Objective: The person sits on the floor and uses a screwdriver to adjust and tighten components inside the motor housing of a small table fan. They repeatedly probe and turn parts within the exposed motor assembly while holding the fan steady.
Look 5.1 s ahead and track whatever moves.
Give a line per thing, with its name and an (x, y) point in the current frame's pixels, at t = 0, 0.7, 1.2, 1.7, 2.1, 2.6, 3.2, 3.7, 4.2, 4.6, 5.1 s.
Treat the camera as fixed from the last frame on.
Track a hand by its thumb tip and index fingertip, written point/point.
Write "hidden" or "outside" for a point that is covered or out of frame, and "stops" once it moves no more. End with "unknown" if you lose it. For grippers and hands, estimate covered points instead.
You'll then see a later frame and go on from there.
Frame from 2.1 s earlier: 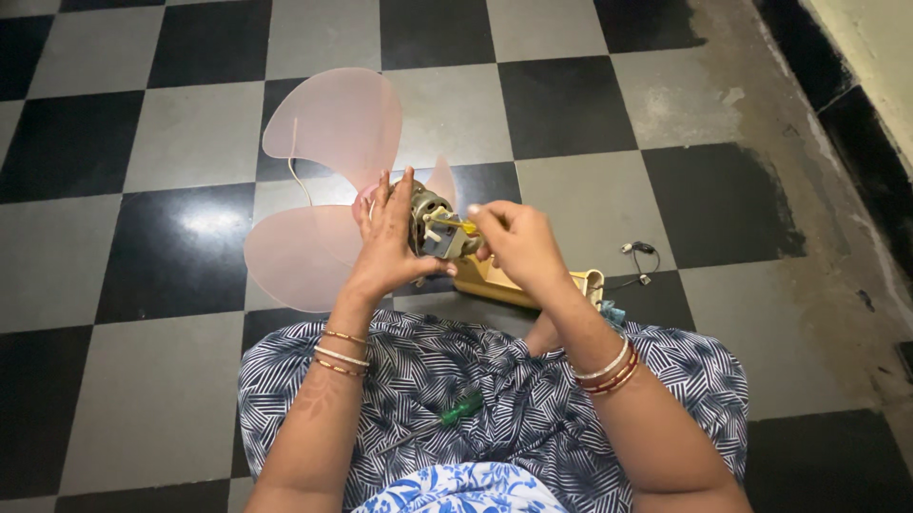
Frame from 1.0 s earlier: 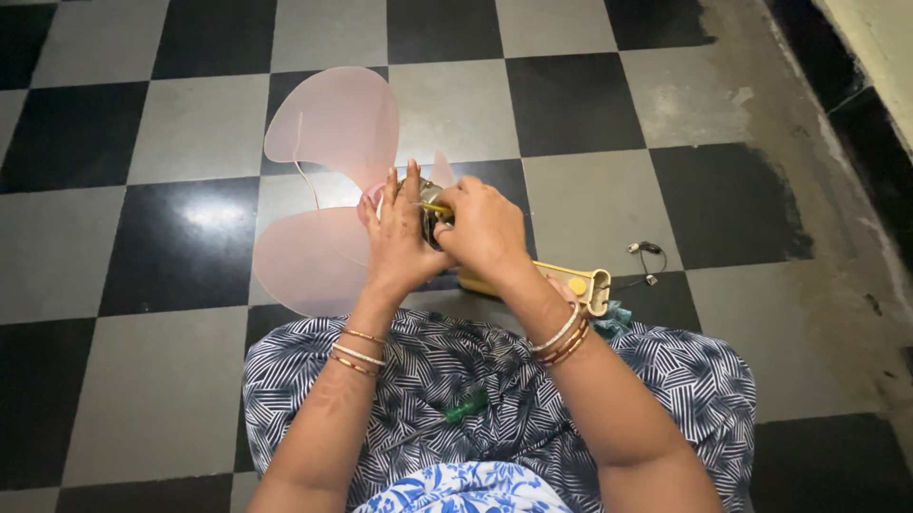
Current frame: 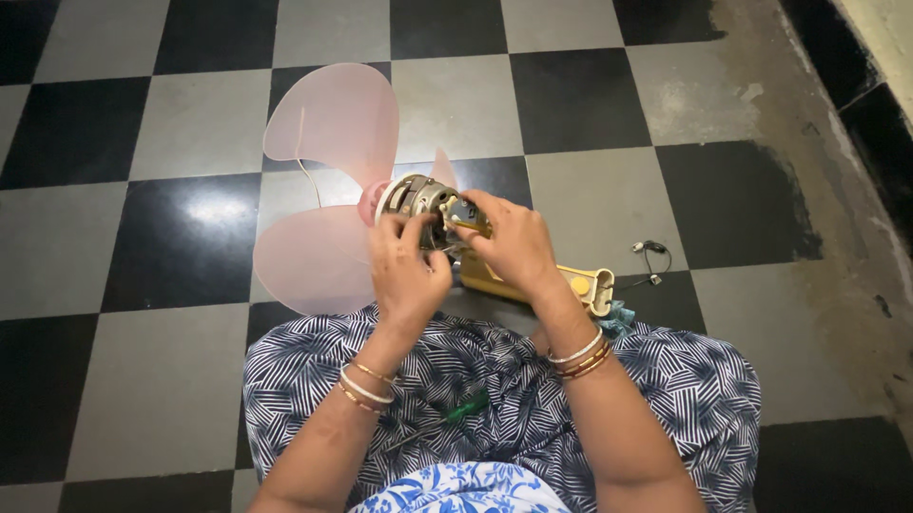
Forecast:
yellow screwdriver: (474, 228) (484, 230) (458, 191) (540, 198) (566, 259) (549, 266) stops
left hand: (430, 253)/(429, 219) (450, 267)/(441, 213) (448, 267)/(441, 213) (452, 257)/(443, 212) (453, 265)/(441, 186) (445, 254)/(421, 179) (431, 249)/(422, 220) (442, 267)/(417, 206) (384, 222)/(387, 217) (433, 252)/(396, 204) (445, 261)/(366, 208)
right hand: (457, 228)/(466, 195) (455, 229)/(468, 199) (443, 214)/(460, 204) (508, 183)/(509, 178) (540, 243)/(541, 242) (520, 258)/(519, 257) stops

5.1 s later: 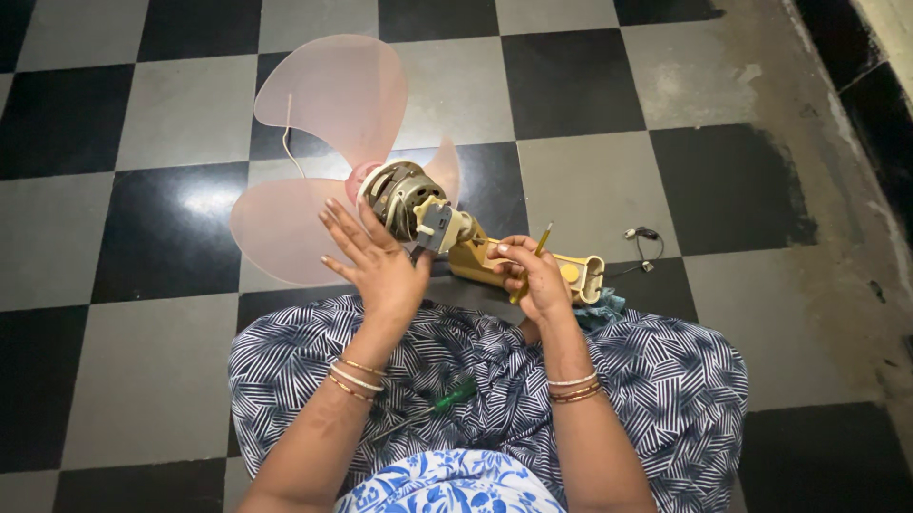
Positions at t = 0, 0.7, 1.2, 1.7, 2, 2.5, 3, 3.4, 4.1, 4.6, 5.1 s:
yellow screwdriver: (536, 254) (536, 256) (529, 260) (512, 262) (522, 260) (508, 264) (498, 268) (483, 278) (485, 279) (497, 251) (437, 198)
left hand: (433, 252)/(352, 200) (317, 222)/(312, 212) (321, 232)/(296, 211) (389, 226)/(355, 195) (446, 259)/(356, 189) (441, 255)/(373, 196) (430, 253)/(374, 196) (435, 248)/(374, 196) (443, 246)/(360, 197) stops
right hand: (506, 248)/(506, 247) (507, 250)/(505, 249) (498, 248)/(500, 244) (490, 258)/(481, 248) (489, 249)/(490, 242) (484, 255)/(484, 249) (472, 262)/(474, 256) (453, 277)/(456, 269) (454, 283)/(456, 276) (470, 245)/(477, 229) (424, 212)/(423, 196)

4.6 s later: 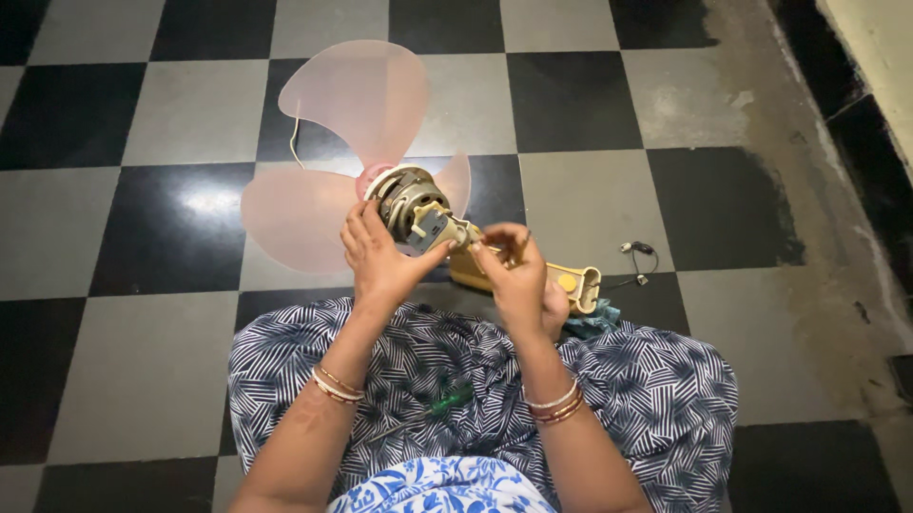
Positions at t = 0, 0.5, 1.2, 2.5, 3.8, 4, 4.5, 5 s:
yellow screwdriver: (502, 254) (445, 199) (435, 189) (462, 230) (456, 231) (454, 230) (447, 247) (455, 229)
right hand: (476, 247)/(483, 231) (433, 213)/(432, 197) (424, 207)/(435, 178) (474, 252)/(475, 233) (477, 258)/(468, 239) (468, 254)/(469, 232) (434, 254)/(448, 237) (457, 245)/(454, 221)

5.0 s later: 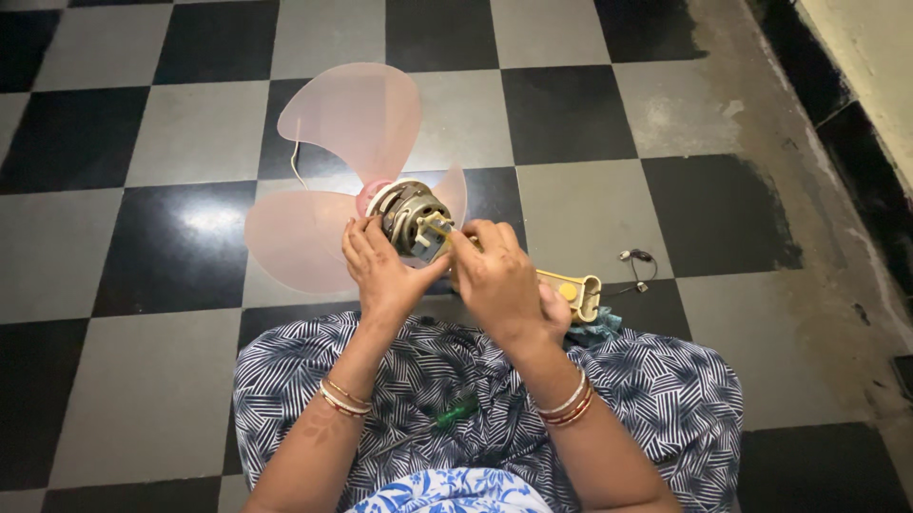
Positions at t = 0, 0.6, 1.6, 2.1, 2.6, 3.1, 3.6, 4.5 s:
right hand: (457, 257)/(454, 233) (451, 253)/(468, 241) (459, 254)/(464, 241) (453, 257)/(462, 241) (471, 266)/(462, 239) (454, 250)/(457, 234) (450, 232)/(469, 234) (458, 253)/(465, 240)

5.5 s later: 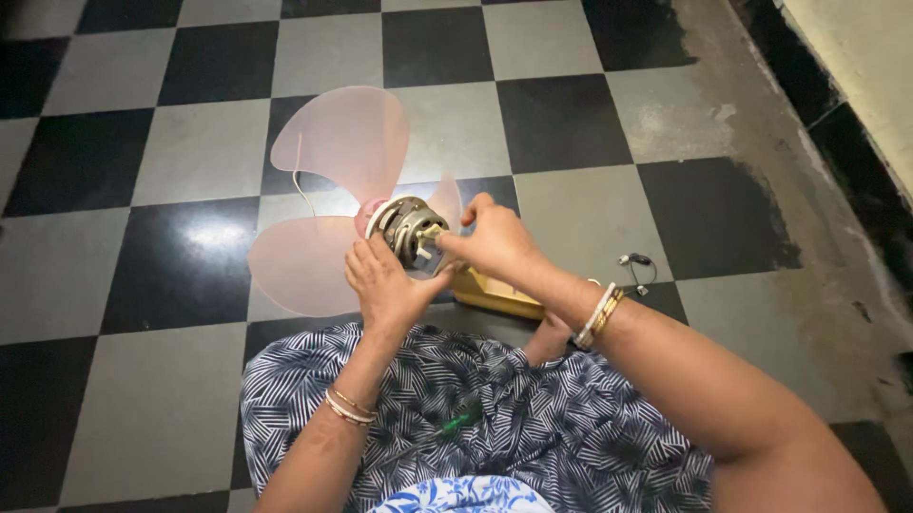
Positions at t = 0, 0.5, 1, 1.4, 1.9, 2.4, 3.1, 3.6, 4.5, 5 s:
table fan with pink blades: (407, 229) (399, 234) (424, 231) (429, 227) (427, 226) (429, 221) stops
yellow screwdriver: (447, 239) (434, 240) (456, 247) (460, 251) (463, 247) (467, 242) (473, 242) (471, 241) (467, 242) (462, 243)
left hand: (452, 269)/(377, 234) (442, 262)/(373, 243) (462, 287)/(402, 239) (462, 283)/(400, 228) (462, 272)/(399, 223) (468, 264)/(397, 218) (473, 268)/(426, 200) (474, 267)/(425, 200) (471, 267)/(422, 198) (470, 261)/(406, 191)
right hand: (446, 240)/(465, 227) (427, 242)/(444, 236) (465, 269)/(470, 255) (468, 282)/(469, 273) (468, 261)/(479, 246) (487, 265)/(475, 243) (484, 263)/(470, 235) (481, 263)/(470, 238) (481, 269)/(468, 237) (478, 275)/(465, 237)

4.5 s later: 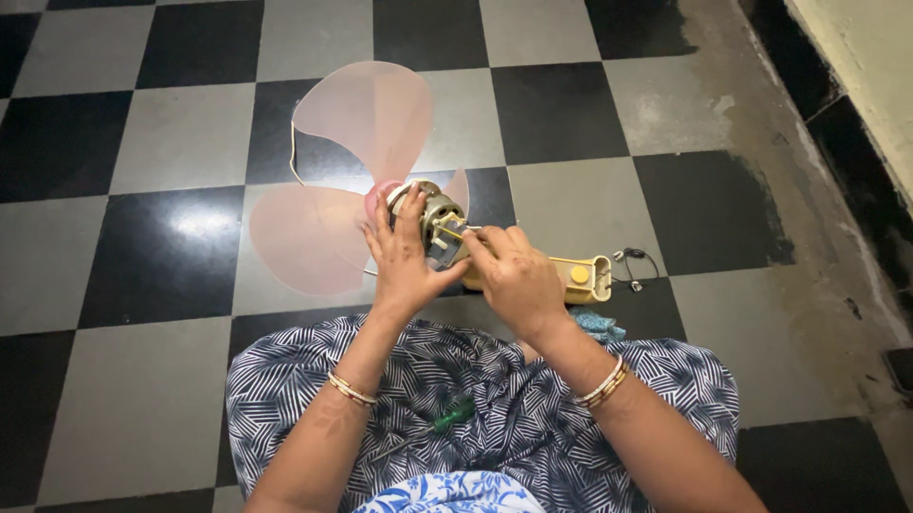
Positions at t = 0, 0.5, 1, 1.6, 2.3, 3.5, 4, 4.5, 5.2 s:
yellow screwdriver: (465, 238) (460, 238) (460, 239) (459, 236) (457, 235) (455, 174) (421, 188) (528, 255) (440, 238)
left hand: (469, 262)/(419, 193) (468, 257)/(403, 185) (466, 254)/(423, 193) (468, 258)/(409, 187) (461, 248)/(413, 189) (453, 266)/(428, 218) (415, 216)/(384, 166) (455, 228)/(461, 216) (445, 238)/(443, 215)
right hand: (480, 265)/(466, 232) (477, 271)/(464, 232) (477, 267)/(465, 236) (463, 260)/(470, 244) (454, 240)/(468, 247) (450, 184)/(452, 162) (422, 198)/(430, 172) (524, 266)/(526, 243) (463, 273)/(466, 246)

